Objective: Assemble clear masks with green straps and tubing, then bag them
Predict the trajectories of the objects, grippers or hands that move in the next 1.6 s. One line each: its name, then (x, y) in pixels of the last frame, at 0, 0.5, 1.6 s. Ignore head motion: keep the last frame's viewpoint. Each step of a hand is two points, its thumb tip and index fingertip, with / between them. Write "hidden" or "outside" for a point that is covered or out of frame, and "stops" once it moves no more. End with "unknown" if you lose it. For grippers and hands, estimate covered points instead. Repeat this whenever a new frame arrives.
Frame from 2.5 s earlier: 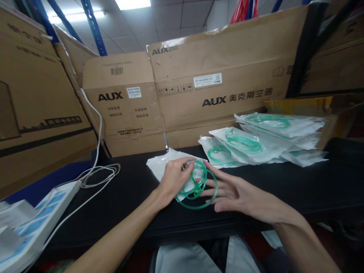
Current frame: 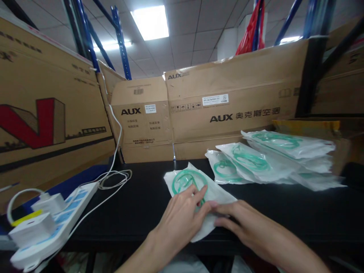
white and clear plastic bag: (196, 197) (193, 198) (227, 151)
coiled green tubing with mask: (189, 187) (191, 191) (223, 146)
left hand: (215, 205)/(212, 189) (222, 256)/(215, 209) (231, 177)/(244, 162)

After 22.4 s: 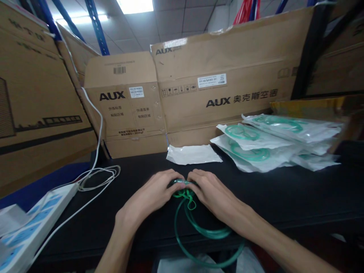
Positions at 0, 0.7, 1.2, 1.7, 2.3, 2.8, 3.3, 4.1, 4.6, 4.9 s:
clear mask with green strap: (180, 187) (180, 186) (180, 186) (180, 186) (180, 186) (180, 186) (180, 186) (180, 185) (177, 179) (165, 170)
left hand: (186, 183)/(187, 184) (186, 184)/(188, 183) (186, 184)/(189, 185) (186, 185)/(189, 183) (187, 185)/(188, 184) (187, 184)/(189, 183) (187, 184)/(188, 184) (185, 184)/(188, 183) (182, 177)/(184, 173) (170, 167)/(172, 162)
right hand: (188, 186)/(187, 188) (197, 188)/(189, 190) unknown

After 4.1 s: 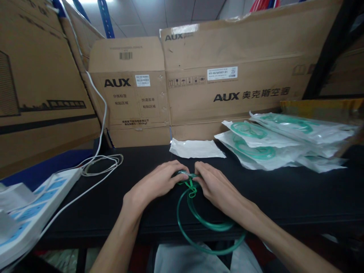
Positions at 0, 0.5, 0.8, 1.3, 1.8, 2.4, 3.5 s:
coiled green tubing: (211, 214) (211, 213) (208, 211) (205, 207) (212, 193) (221, 176) (236, 177)
clear mask with green strap: (183, 177) (180, 170) (169, 161) (172, 163) (173, 165) (174, 168) (196, 165)
left hand: (188, 176)/(191, 175) (186, 168)/(187, 165) (174, 158)/(175, 154) (178, 163)/(178, 156) (178, 164)/(177, 158) (181, 166)/(176, 158) (208, 166)/(208, 164)
right hand: (197, 177)/(195, 180) (194, 175)/(192, 178) (194, 174)/(192, 176) (188, 215)/(188, 206) unknown

